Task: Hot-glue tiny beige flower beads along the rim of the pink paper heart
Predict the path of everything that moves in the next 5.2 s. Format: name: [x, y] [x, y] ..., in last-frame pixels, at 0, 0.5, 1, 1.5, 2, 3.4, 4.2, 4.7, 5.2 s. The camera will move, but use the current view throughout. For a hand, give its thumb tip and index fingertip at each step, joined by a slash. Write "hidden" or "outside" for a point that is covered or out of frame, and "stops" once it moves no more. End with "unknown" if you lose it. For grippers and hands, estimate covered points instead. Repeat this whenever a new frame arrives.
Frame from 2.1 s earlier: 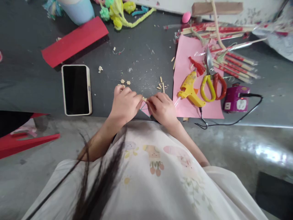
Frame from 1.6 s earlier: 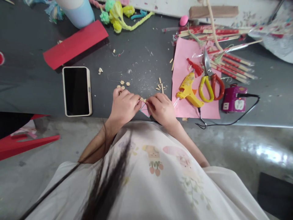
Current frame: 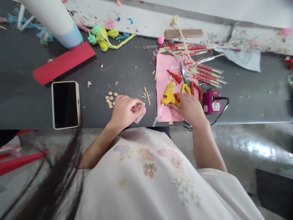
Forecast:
yellow hot glue gun: [169, 96] [193, 95] [190, 103] [184, 104] [183, 104] [182, 105] [180, 99] [170, 99] [169, 100]
pink paper heart: [140, 114] [140, 114] [140, 114] [140, 114] [140, 114] [140, 114] [140, 114] [140, 114] [133, 114]
beige flower bead: [143, 105] [145, 98] [150, 95] [150, 95] [150, 96] [149, 96] [141, 97] [129, 107] [130, 108]
left hand: [142, 105]/[141, 107] [142, 101]/[143, 100] [147, 96]/[146, 96] [147, 97]/[147, 97] [148, 97]/[147, 98] [147, 97]/[146, 98] [140, 98]/[139, 99] [129, 108]/[128, 110] [131, 109]/[130, 111]
right hand: [169, 105]/[174, 99] [191, 103]/[181, 103] [192, 113]/[176, 113] [184, 114]/[175, 113] [184, 114]/[173, 115] [183, 114]/[174, 115] [176, 109]/[177, 101] [170, 107]/[174, 98] [142, 113]/[142, 110]

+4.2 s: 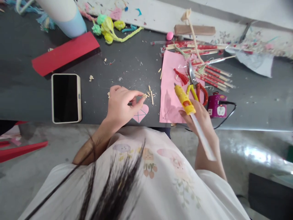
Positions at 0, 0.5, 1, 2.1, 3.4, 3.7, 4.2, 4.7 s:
yellow hot glue gun: [185, 101] [174, 99] stops
pink paper heart: [140, 113] [140, 113] [136, 113] [135, 114] stops
beige flower bead: [145, 96] [131, 105] stops
left hand: [144, 97]/[142, 98] [131, 106]/[130, 108] [133, 108]/[132, 109] [134, 106]/[128, 109] [132, 104]/[129, 110] [132, 106]/[128, 110] [131, 108]/[130, 108] [132, 106]/[128, 110]
right hand: [180, 110]/[181, 102] [173, 108]/[178, 98] [145, 112]/[144, 109] [138, 108]/[140, 109] [140, 107]/[139, 111] [138, 108]/[139, 110] stops

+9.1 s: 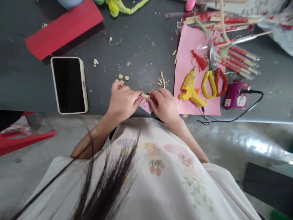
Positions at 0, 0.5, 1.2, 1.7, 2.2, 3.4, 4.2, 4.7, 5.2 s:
right hand: [147, 99]/[148, 96] [146, 98]/[146, 98] [147, 97]/[147, 98] [147, 98]/[146, 98] [147, 98]/[146, 97] [146, 97]/[146, 98] [155, 98]/[154, 95] [189, 99]/[195, 92] [186, 98]/[190, 89]

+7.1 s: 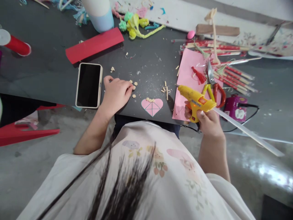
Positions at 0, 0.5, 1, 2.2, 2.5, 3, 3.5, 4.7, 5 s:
yellow hot glue gun: [197, 102] [193, 103] [191, 103] [185, 105] [183, 105] [182, 106] [181, 105] [170, 94] [170, 94]
beige flower bead: [133, 87] [136, 85] [141, 91] [142, 104] [141, 104] [142, 103] [145, 98] stops
left hand: [132, 86]/[132, 92] [136, 85]/[137, 88] [138, 88]/[141, 91] [139, 107]/[140, 104] [141, 105]/[141, 105] [141, 104]/[141, 106] [143, 99]/[143, 101] [146, 99]/[144, 100] [146, 99]/[142, 104]
right hand: [197, 110]/[185, 106] [195, 110]/[184, 105] [193, 109]/[182, 107] [180, 114]/[176, 109] [179, 114]/[173, 113] [178, 115]/[173, 116] [176, 114]/[173, 116] [165, 102]/[162, 105] [165, 102]/[162, 104]

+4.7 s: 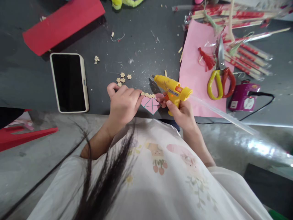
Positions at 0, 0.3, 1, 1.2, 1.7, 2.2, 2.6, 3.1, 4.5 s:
yellow hot glue gun: [173, 90] [172, 89] [169, 87] [163, 88] [163, 87] [163, 87] [163, 87] [174, 86] [187, 104]
right hand: [167, 101]/[163, 102] [166, 100]/[162, 101] [162, 99]/[157, 98] [158, 100]/[151, 99] [158, 99]/[152, 99] [157, 99]/[152, 99] [158, 99]/[152, 98] [168, 98]/[161, 103] [185, 117]/[173, 115]

